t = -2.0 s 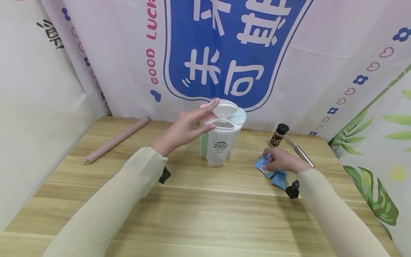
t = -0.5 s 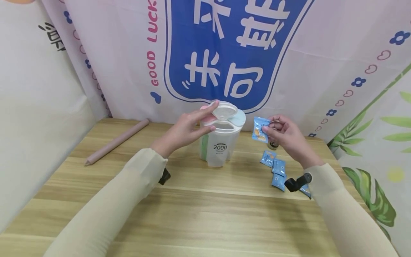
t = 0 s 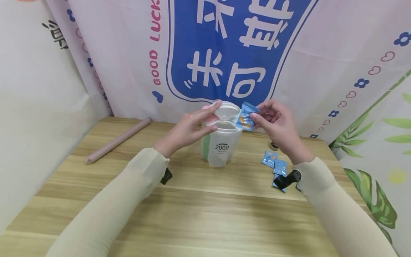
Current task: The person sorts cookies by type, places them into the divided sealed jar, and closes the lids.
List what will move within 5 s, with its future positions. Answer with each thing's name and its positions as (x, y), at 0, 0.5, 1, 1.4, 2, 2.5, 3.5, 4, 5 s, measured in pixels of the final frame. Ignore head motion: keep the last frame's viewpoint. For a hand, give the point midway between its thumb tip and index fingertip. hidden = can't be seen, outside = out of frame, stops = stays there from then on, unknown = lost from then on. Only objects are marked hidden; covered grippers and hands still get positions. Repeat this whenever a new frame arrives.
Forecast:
blue cookie packet: (248, 116) (231, 117) (225, 124) (223, 129) (223, 139) (219, 157) stops
right hand: (247, 114) (231, 116) (225, 127) (224, 131) (223, 130) (223, 131) (260, 146) (279, 161) (277, 164)

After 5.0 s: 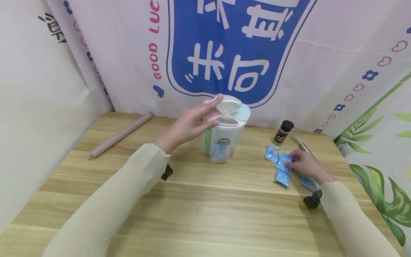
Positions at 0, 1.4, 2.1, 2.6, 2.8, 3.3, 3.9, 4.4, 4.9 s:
blue cookie packet: (284, 163) (284, 152) (269, 123) (246, 107) (239, 109) (229, 119) (226, 129) (220, 152) (220, 152)
right hand: (281, 160) (279, 148) (265, 118) (246, 105) (240, 106) (229, 116) (227, 124) (227, 125) (230, 121)

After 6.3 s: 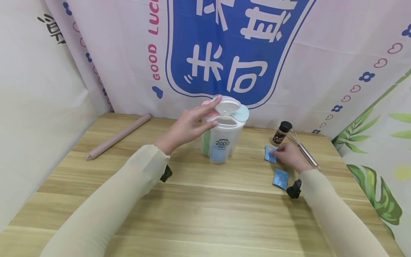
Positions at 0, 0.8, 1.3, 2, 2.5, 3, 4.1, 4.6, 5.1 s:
blue cookie packet: (271, 154) (271, 155) (273, 156) (266, 143) (265, 121) (247, 110) (227, 119) (224, 127) (223, 137)
right hand: (268, 153) (266, 152) (268, 154) (264, 140) (263, 117) (248, 109) (228, 120) (224, 125) (222, 127)

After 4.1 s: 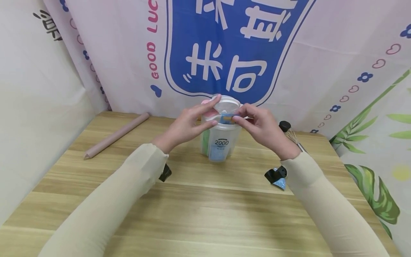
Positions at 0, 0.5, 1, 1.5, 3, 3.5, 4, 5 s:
blue cookie packet: (227, 119) (224, 127) (222, 137) (219, 151) stops
blue cookie packet: (279, 183) (279, 183) (279, 183) (279, 183) (280, 178) (278, 178) (277, 171) (253, 120)
right hand: (228, 119) (224, 124) (222, 127) (222, 127) (275, 173) (273, 175) (270, 167) (254, 115)

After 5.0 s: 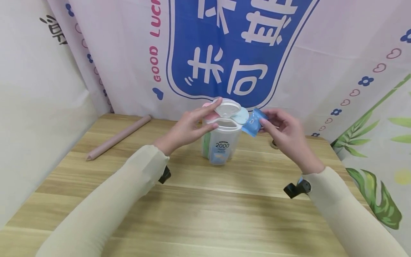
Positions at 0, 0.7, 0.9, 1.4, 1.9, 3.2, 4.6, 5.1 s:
blue cookie packet: (254, 123) (232, 115) (229, 121) (224, 129) (223, 139) (220, 151) stops
right hand: (254, 118) (233, 112) (229, 118) (225, 126) (225, 130) (261, 142) (301, 187) (299, 184)

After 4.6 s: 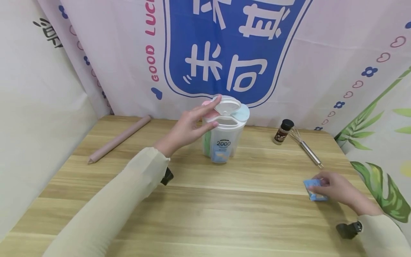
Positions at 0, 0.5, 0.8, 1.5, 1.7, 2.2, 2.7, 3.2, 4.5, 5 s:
blue cookie packet: (315, 189) (311, 187) (298, 171) (269, 127) (257, 118) (233, 114) (225, 126) (224, 134) (221, 146) (221, 146)
right hand: (305, 183) (302, 180) (292, 165) (266, 123) (259, 114) (238, 112) (228, 126) (226, 127) (230, 122) (233, 102)

